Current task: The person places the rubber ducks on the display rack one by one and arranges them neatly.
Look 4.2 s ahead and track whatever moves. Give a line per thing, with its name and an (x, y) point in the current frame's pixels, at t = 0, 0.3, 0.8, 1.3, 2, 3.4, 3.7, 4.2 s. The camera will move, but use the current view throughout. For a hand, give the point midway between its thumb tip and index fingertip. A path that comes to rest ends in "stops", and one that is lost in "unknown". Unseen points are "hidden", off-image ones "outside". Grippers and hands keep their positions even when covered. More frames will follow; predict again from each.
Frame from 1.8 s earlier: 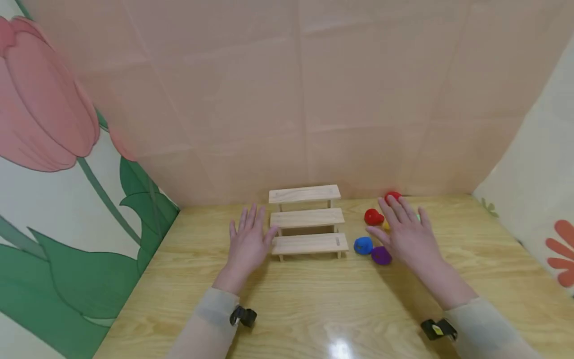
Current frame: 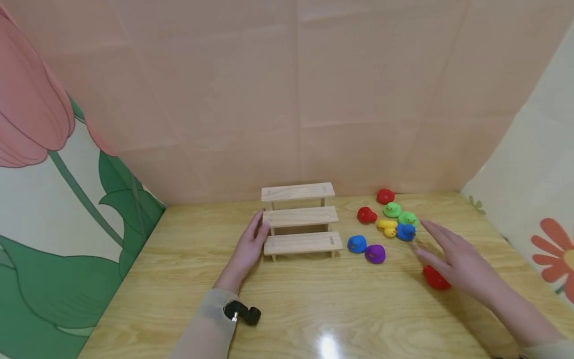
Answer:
red rubber duck: (436, 278) (436, 278) (436, 278) (436, 278) (437, 277) (396, 238) (381, 230) (359, 219)
right hand: (430, 235) (435, 244) (440, 261) (438, 273) (438, 279) (400, 239) (385, 230) (365, 220)

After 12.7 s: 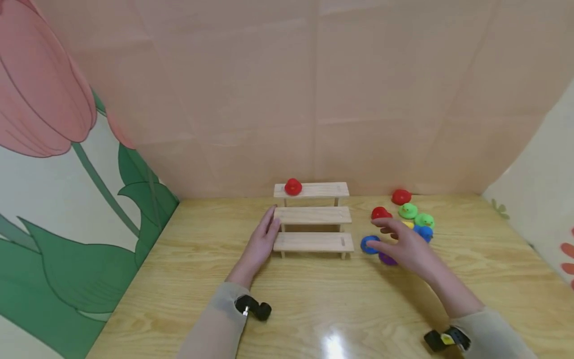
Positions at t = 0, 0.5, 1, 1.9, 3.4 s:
blue rubber duck: (370, 244) (370, 244) (371, 244) (371, 244) (370, 221)
right hand: (380, 232) (378, 238) (378, 241) (376, 241) (381, 220)

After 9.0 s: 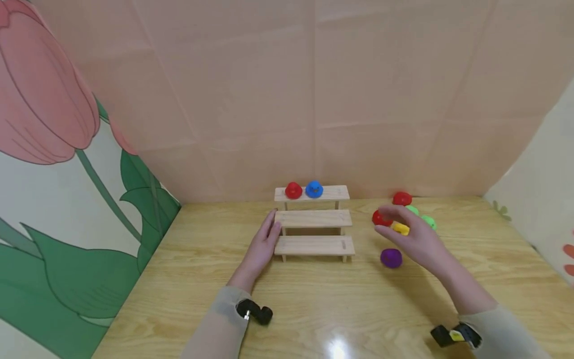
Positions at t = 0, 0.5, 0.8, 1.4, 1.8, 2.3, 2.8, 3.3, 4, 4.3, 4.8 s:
purple rubber duck: (391, 258) (391, 258) (391, 258) (391, 258) (391, 258) (391, 258) (391, 256) (392, 256) (390, 247) (388, 240) (381, 223)
right hand: (389, 218) (395, 232) (396, 236) (394, 247) (395, 250) (396, 252) (395, 251) (397, 253) (398, 245) (395, 239) (390, 222)

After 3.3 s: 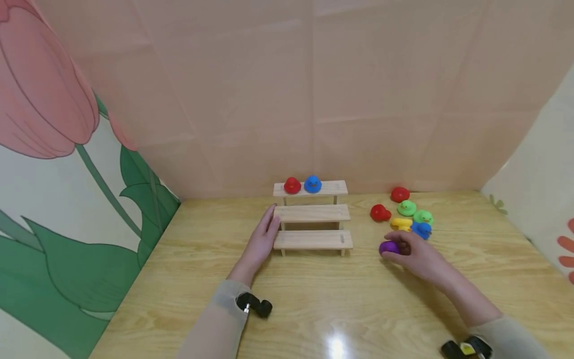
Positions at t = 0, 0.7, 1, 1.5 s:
purple rubber duck: (389, 249) (388, 241) (385, 234) (379, 217)
right hand: (395, 247) (395, 239) (393, 233) (388, 216)

